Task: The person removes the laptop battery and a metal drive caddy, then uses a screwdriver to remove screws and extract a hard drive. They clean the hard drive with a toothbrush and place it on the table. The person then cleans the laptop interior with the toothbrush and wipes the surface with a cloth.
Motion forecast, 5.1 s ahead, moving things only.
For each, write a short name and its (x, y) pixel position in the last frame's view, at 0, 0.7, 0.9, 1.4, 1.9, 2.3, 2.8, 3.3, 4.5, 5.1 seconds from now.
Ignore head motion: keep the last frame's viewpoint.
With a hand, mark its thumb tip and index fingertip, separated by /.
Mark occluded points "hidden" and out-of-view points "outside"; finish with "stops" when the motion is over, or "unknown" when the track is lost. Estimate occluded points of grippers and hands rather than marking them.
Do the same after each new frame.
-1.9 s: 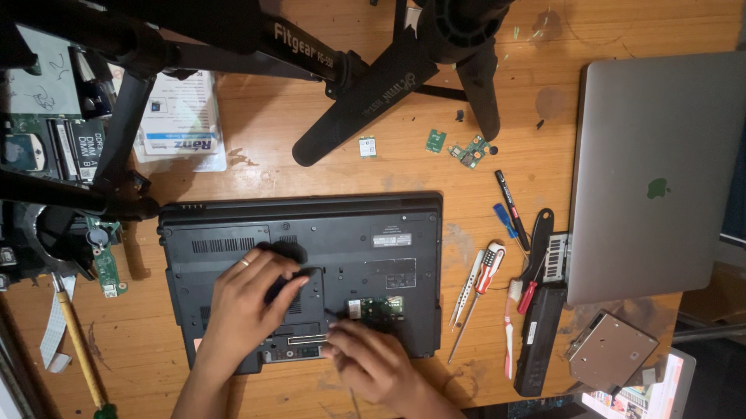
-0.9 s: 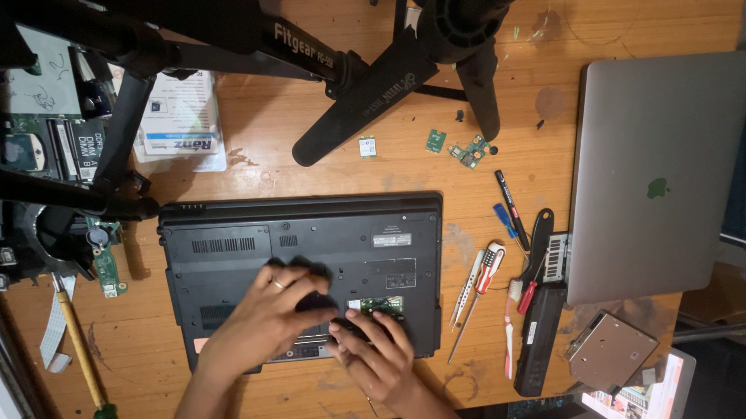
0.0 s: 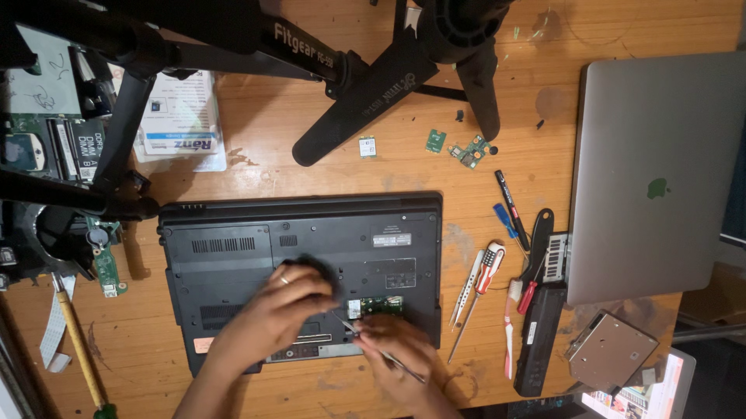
thin metal pry tool: (382, 353) (376, 339) (381, 343) (375, 311) (358, 331) (346, 339) (339, 336) (348, 349) (338, 369) (338, 369)
stars-and-stripes screwdriver: (479, 291) (479, 291) (479, 291) (479, 291) (479, 291) (479, 291) (479, 291) (479, 291) (505, 291) (483, 366)
left hand: (314, 304)/(335, 305) (319, 305)/(330, 296) (336, 333)/(343, 320) (326, 317)/(334, 308) (295, 286)/(307, 274) (292, 288)/(305, 267) (298, 284)/(306, 266) (304, 284)/(308, 266) stops
right hand: (353, 342)/(362, 338) (352, 343)/(359, 333) (363, 351)/(368, 332) (383, 317)/(391, 310) (359, 340)/(373, 335) (347, 349)/(359, 340) (348, 353)/(344, 331) (361, 368)/(357, 345) (491, 342)/(506, 316) (420, 346)/(411, 336)

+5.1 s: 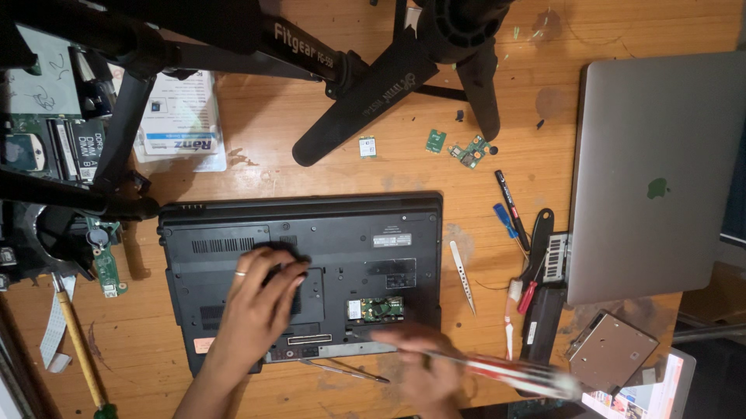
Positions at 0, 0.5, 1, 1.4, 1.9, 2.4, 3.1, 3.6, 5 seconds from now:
stars-and-stripes screwdriver: (484, 367) (383, 355) (306, 378) (307, 378) (324, 374) (332, 374) (355, 370) (361, 370) (411, 389)
left hand: (305, 283)/(307, 267) (301, 283)/(303, 268) (312, 312)/(316, 310) (320, 323)/(309, 309) (319, 316)/(319, 312) (324, 316)/(319, 313) (324, 315)/(317, 296) (325, 320)/(330, 284) (318, 331)/(315, 307)
right hand: (420, 346)/(412, 336) (343, 335)/(329, 314) (314, 330)/(314, 324) (313, 329)/(314, 333) (322, 321)/(317, 328) (324, 332)/(323, 336) (323, 340)/(325, 326) (331, 347)/(329, 325) (426, 405)/(388, 370)

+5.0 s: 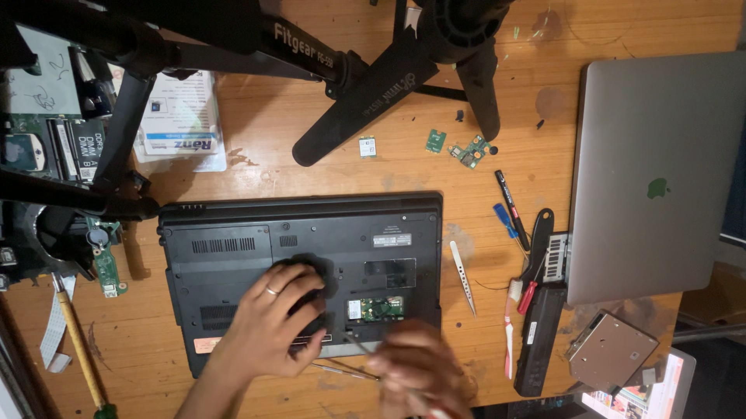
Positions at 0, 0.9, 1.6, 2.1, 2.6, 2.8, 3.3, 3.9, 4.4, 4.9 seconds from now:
stars-and-stripes screwdriver: (414, 390) (491, 270) (483, 272) stops
black memory bay cover: (304, 305) (293, 340) (292, 341) (297, 367) (303, 382) (306, 386) (308, 394) stops
left hand: (320, 331)/(317, 307) (216, 316)/(223, 309) (283, 351)/(267, 334) (283, 393)/(281, 370) (294, 386)/(282, 381) (295, 389)/(290, 379) (304, 397)/(309, 382) (308, 396)/(310, 382) (307, 400)/(301, 390) (315, 402)/(307, 381)
right hand: (428, 406)/(390, 370) (489, 297)/(494, 291) (453, 326)/(462, 317) (316, 387)/(313, 375) (324, 381)/(321, 370) (327, 386)/(324, 376) (318, 401)/(323, 390) (319, 389)/(325, 384) (310, 399)/(316, 385) (321, 404)/(328, 396)

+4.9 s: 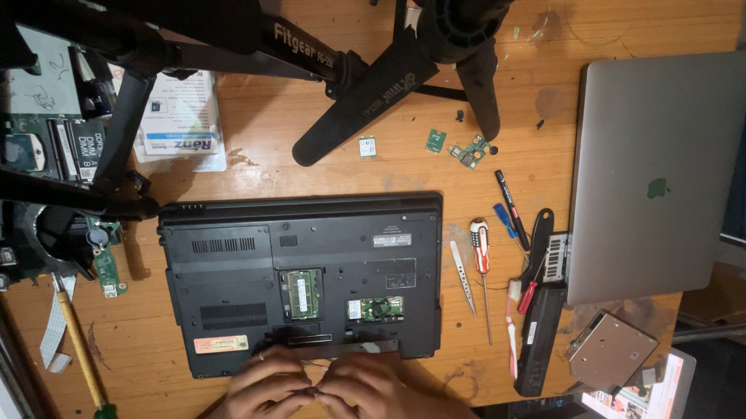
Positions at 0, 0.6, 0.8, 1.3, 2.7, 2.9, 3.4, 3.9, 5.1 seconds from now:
black memory bay cover: (312, 391) (312, 387) (316, 391) (471, 365) (468, 349) stops
left hand: (314, 403)/(307, 381) (312, 393)/(307, 381) (316, 404)/(311, 390) (230, 379)/(234, 366) (301, 276)/(279, 271) (303, 276)/(280, 271) (294, 263)/(277, 267) (290, 274)/(271, 269) (287, 273)/(283, 259)
right hand: (320, 404)/(327, 396) (323, 398)/(331, 391) (329, 398)/(334, 389) (472, 388)/(477, 380) (298, 352)/(307, 320) (298, 356)/(307, 322) (300, 370)/(316, 334) (314, 327)/(324, 311) (306, 298)/(317, 302)

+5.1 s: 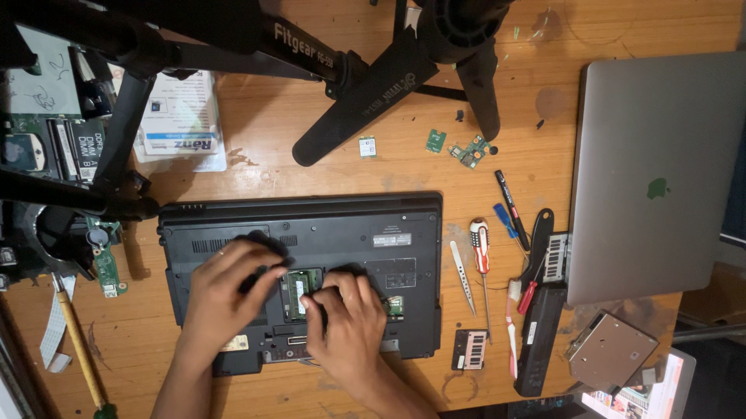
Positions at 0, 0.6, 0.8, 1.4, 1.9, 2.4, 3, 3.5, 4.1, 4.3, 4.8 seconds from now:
green RAM stick: (298, 293) (299, 293) (299, 293) (301, 292) (306, 292) (326, 314) (327, 336) (271, 293) (280, 294) stops
pink and white toothbrush: (512, 332) (512, 332) (512, 332) (512, 332) (512, 332) (512, 332) (512, 332) (512, 332) (512, 301) (510, 307) (517, 327)
left hand: (287, 273)/(283, 259) (305, 323)/(308, 273) (301, 320)/(307, 273) (300, 309)/(309, 273) (308, 308)/(314, 272) (320, 351)/(320, 291) (327, 370)/(326, 300) (247, 323)/(281, 254) (238, 291)/(292, 289) (235, 293)/(291, 289) (245, 294)/(293, 286)
right hand: (306, 298)/(318, 302) (306, 298)/(318, 303) (307, 297)/(318, 302) (306, 298)/(318, 304) (314, 299)/(323, 302) (341, 314)/(347, 312) (337, 334)/(334, 336) (329, 363)/(342, 350) (512, 305)/(523, 301) (506, 304)/(518, 299) (517, 324)/(524, 324)

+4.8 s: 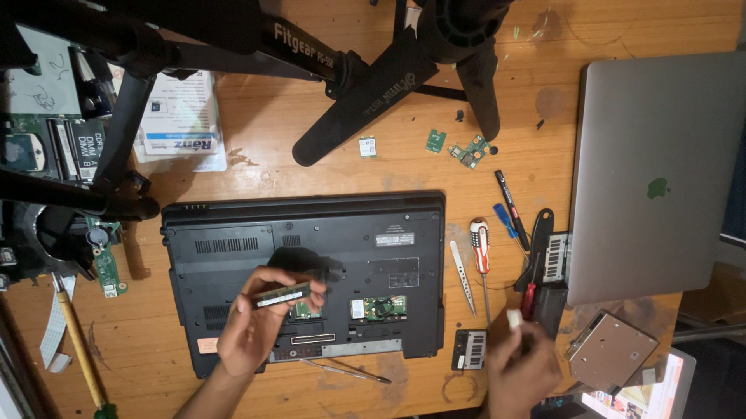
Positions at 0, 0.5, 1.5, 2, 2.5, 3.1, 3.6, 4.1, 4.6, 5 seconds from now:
green RAM stick: (281, 296) (285, 300) (259, 293) (254, 292) (252, 290) (252, 290) (257, 291) (252, 300) (243, 302) (253, 294)
pink and white toothbrush: (518, 328) (347, 329) (325, 307) (324, 305) (296, 323) (297, 319) (295, 319) (315, 306) (304, 310) (292, 317)
left hand: (246, 295)/(294, 287) (251, 302)/(303, 279) (215, 277)/(279, 265) (212, 278)/(271, 268) (216, 280)/(264, 269) (220, 284)/(262, 271) (219, 284)/(264, 276) (220, 290)/(265, 277) (217, 292)/(260, 280) (221, 287)/(264, 279)
right hand: (518, 325)/(524, 325) (356, 332)/(353, 323) (290, 317)/(300, 304) (293, 311)/(292, 294) (283, 328)/(268, 311) (282, 330)/(274, 314) (280, 328)/(268, 312) (294, 313)/(286, 301) (284, 328)/(276, 316) (272, 335)/(263, 314)

